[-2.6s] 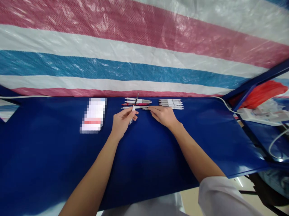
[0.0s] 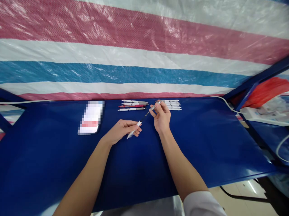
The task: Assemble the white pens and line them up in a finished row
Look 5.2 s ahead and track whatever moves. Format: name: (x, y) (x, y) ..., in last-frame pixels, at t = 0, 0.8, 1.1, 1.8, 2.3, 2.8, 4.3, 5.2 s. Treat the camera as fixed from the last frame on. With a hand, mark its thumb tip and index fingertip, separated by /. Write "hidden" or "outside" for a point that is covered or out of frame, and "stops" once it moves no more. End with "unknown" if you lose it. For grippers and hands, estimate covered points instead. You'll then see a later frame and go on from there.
white pen barrel with refill: (135, 129) (135, 128) (134, 126) (137, 123) (138, 128) (139, 123) (139, 130) (139, 131)
grey pen grip with tip: (149, 111) (145, 113) (144, 112) (144, 114) (146, 115) (146, 116) (148, 118) (149, 119)
right hand: (156, 103)/(158, 102) (146, 109)/(148, 105) (145, 111)/(146, 106) (145, 111)/(147, 109) (149, 109)/(150, 109) (146, 112)/(150, 113) (151, 112)/(150, 111) (151, 113)/(152, 112)

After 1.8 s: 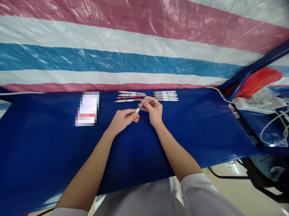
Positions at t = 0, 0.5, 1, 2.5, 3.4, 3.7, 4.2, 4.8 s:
white pen barrel with refill: (135, 113) (136, 118) (137, 113) (137, 119) (137, 120) (138, 115) (136, 121) (136, 119)
grey pen grip with tip: (142, 104) (144, 105) stops
left hand: (140, 114)/(140, 113) (140, 115)/(141, 114) (140, 115)/(140, 113) (142, 116)/(143, 117) (142, 117)/(144, 118) (142, 116)/(142, 116) (141, 117)/(143, 119) (142, 116)/(143, 117)
right hand: (143, 100)/(145, 99) (147, 99)/(147, 98) (144, 101)/(148, 103) (149, 101)/(148, 100) (149, 102)/(150, 101) (148, 100)/(152, 103) (147, 102)/(149, 102) (148, 101)/(148, 99)

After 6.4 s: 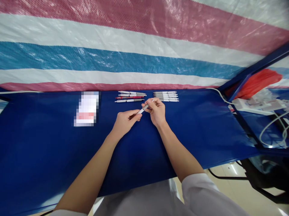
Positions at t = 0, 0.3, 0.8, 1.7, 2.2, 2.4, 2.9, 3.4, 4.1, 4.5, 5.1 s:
white pen barrel with refill: (138, 113) (137, 119) (138, 115) (138, 119) (138, 116) (139, 119) (141, 121) (141, 116) (141, 113) (140, 111) (132, 101)
grey pen grip with tip: (146, 107) (147, 106) (146, 107) (146, 108) (145, 106) (146, 106) (148, 108) (147, 107) (147, 105) (146, 105) (113, 97)
left hand: (141, 115)/(142, 112) (142, 116)/(144, 119) (142, 116)/(143, 115) (143, 116)/(143, 118) (142, 114)/(143, 117) (142, 114)/(144, 121) (144, 117)/(148, 121) (142, 114)/(143, 120) (141, 114)/(144, 115) (141, 112)/(142, 110) (130, 99)/(128, 101)

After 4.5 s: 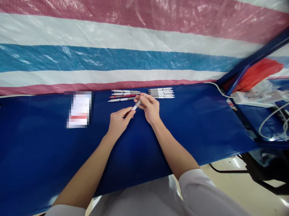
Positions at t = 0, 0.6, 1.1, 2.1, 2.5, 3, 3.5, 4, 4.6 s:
white pen barrel with refill: (133, 110) (122, 100) (126, 101) (159, 100) (158, 103) (156, 102) stops
grey pen grip with tip: (138, 103) (102, 97) (107, 102) (145, 105) (144, 106) stops
left hand: (134, 111)/(135, 109) (120, 98)/(119, 100) (115, 101)/(120, 103) (129, 116)/(129, 106) (133, 119)/(131, 107) (133, 119)/(131, 108) unknown
right hand: (140, 96)/(140, 95) (142, 95)/(139, 96) (136, 102)/(136, 99) (171, 92)/(166, 96) (170, 99)/(166, 103) (167, 99)/(166, 102) stops

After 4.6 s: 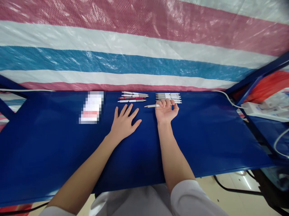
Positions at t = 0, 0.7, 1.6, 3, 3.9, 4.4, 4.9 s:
white pen barrel with refill: (163, 105) (163, 104) (163, 105) (157, 105) (167, 109) (171, 104) (170, 103)
grey pen grip with tip: (150, 106) (150, 106) (150, 106) hidden (153, 108) (159, 104) (160, 103)
left hand: (140, 120)/(138, 109) (140, 120)/(138, 109) (140, 120)/(138, 109) (138, 112)/(141, 111) (139, 120)/(139, 112) stops
right hand: (175, 103)/(173, 106) (175, 102)/(173, 105) (176, 102)/(173, 105) (144, 115)/(138, 111) (162, 109)/(157, 108) (168, 105)/(164, 105) (169, 104)/(163, 104)

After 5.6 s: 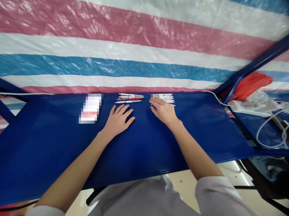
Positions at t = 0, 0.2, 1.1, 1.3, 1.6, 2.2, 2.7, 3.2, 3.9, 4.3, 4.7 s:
white pen with grey grip: (128, 101) (128, 101) (128, 101) (129, 101) (129, 103) (129, 106) (138, 111) (140, 111) (138, 114) (137, 114) (138, 111)
left hand: (133, 117)/(134, 110) (131, 118)/(132, 110) (131, 113)/(131, 106) (131, 106)/(132, 101) (128, 105)/(132, 103) (128, 106)/(133, 104) (137, 114)/(139, 109) (142, 111)/(142, 112) (139, 115)/(141, 115) (139, 114)/(141, 115) (141, 114)/(142, 112)
right hand: (152, 106)/(148, 101) (144, 109)/(141, 103) (138, 116)/(138, 108) (139, 115)/(138, 107) (139, 116)/(139, 108) (139, 114)/(138, 107) (143, 99)/(140, 98) (142, 100)/(143, 99) (140, 102)/(141, 101) (141, 101)/(141, 101) (143, 99)/(143, 100)

